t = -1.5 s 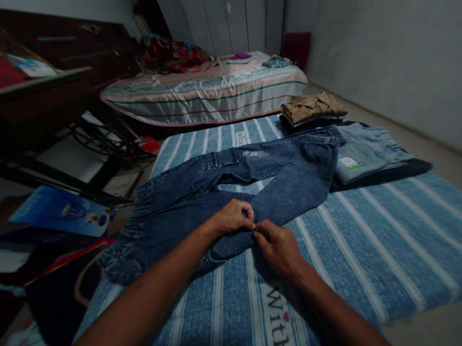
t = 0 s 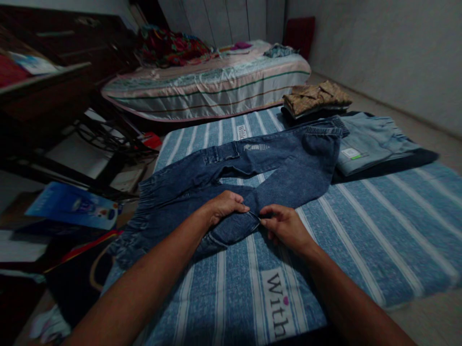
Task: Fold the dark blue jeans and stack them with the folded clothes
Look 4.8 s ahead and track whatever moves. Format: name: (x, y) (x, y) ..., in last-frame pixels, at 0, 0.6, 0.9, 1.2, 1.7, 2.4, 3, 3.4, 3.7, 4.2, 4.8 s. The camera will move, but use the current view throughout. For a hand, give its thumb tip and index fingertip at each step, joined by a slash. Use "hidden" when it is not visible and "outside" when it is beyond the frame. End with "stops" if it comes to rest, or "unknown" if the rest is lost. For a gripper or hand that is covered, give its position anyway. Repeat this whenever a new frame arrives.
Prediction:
dark blue jeans: (224, 187) (225, 187) (224, 188) (223, 188) (223, 190) (224, 195) (224, 195) (222, 192) (223, 191) (225, 196) (224, 202)
left hand: (253, 211)/(244, 210) (254, 210)/(245, 210) (254, 205)/(244, 208) (244, 201)/(235, 209) (246, 211)/(239, 213) (231, 223)/(224, 221) (230, 222)/(223, 222) (251, 212)/(237, 216) (256, 212)/(244, 208) (258, 225)/(260, 223) (271, 249)/(271, 255)
right hand: (262, 220)/(260, 215) (257, 219)/(262, 229) (259, 220)/(262, 229) (260, 220)/(263, 230) (260, 219)/(263, 230) (262, 216)/(263, 219) (261, 215)/(259, 218) (262, 216)/(258, 218) (261, 218)/(256, 220) (267, 226)/(268, 229) unknown

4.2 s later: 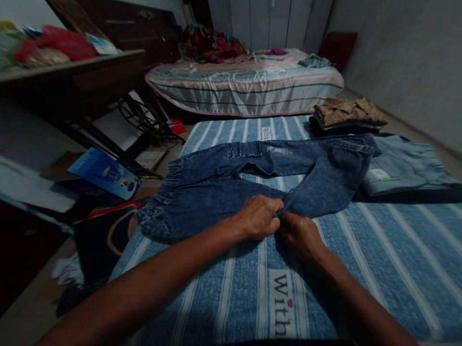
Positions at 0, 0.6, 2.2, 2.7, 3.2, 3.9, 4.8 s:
dark blue jeans: (245, 188) (245, 193) (252, 194) (252, 196) (250, 196) stops
left hand: (274, 221)/(276, 220) (283, 247)/(282, 253) (280, 259)/(286, 258) (281, 262)/(285, 260) (278, 273)/(288, 261) (275, 286)/(287, 265) (264, 235)/(271, 239)

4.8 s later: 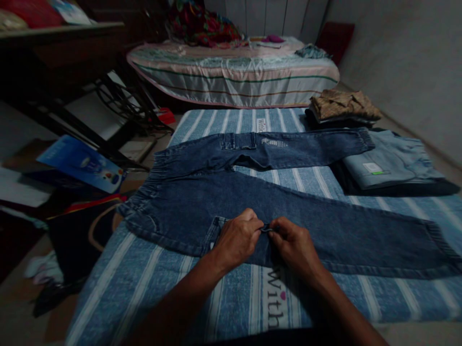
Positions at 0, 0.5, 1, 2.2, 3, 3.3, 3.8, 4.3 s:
left hand: (257, 230)/(264, 233) (261, 231)/(262, 235) (262, 228)/(257, 237) (255, 228)/(259, 230) (267, 257)/(274, 239) (270, 257)/(274, 239) (268, 254)/(273, 236) (267, 230)/(278, 231)
right hand: (271, 233)/(268, 233) (272, 234)/(270, 235) (274, 229)/(271, 235) (273, 225)/(272, 233) (271, 222)/(275, 232) (280, 228)/(285, 239) (274, 259)/(275, 253) (269, 263)/(269, 252)

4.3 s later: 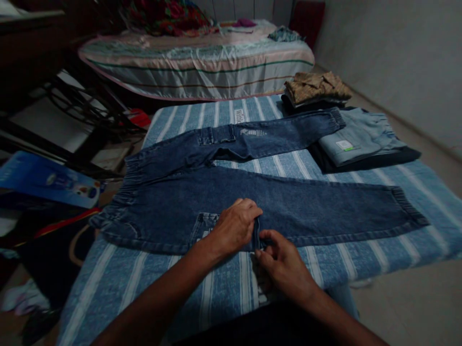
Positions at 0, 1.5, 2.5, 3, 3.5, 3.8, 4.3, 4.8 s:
left hand: (251, 220)/(262, 219) (252, 215)/(257, 217) (256, 213)/(264, 211) (256, 214)/(261, 210) (249, 220)/(256, 214) (250, 219)/(255, 212) (247, 217)/(254, 214) (242, 218)/(249, 215)
right hand: (254, 250)/(255, 240) (254, 229)/(253, 224) (257, 217)/(262, 220) (258, 217)/(254, 212) (260, 220)/(251, 217) (257, 218)/(253, 220) (257, 216)/(255, 221) (258, 214)/(256, 220)

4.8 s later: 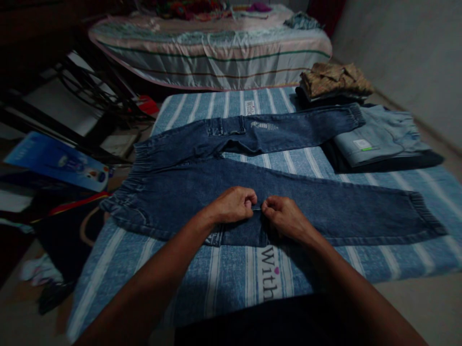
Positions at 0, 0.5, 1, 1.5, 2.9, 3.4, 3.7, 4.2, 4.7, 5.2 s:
left hand: (249, 212)/(256, 209) (249, 211)/(250, 208) (255, 211)/(261, 210) (258, 209)/(263, 210) (258, 234)/(264, 219) (259, 238)/(265, 218) (270, 243)/(266, 219) (270, 243)/(267, 219) (266, 243)/(270, 220) (266, 243)/(267, 218)
right hand: (265, 209)/(263, 214) (265, 210)/(263, 213) (265, 211)/(263, 214) (265, 211)/(264, 214) (263, 209)/(262, 213) (264, 211)/(259, 212) (267, 212)/(259, 214) (267, 211)/(262, 215) (267, 225)/(255, 215) (269, 222)/(255, 215)

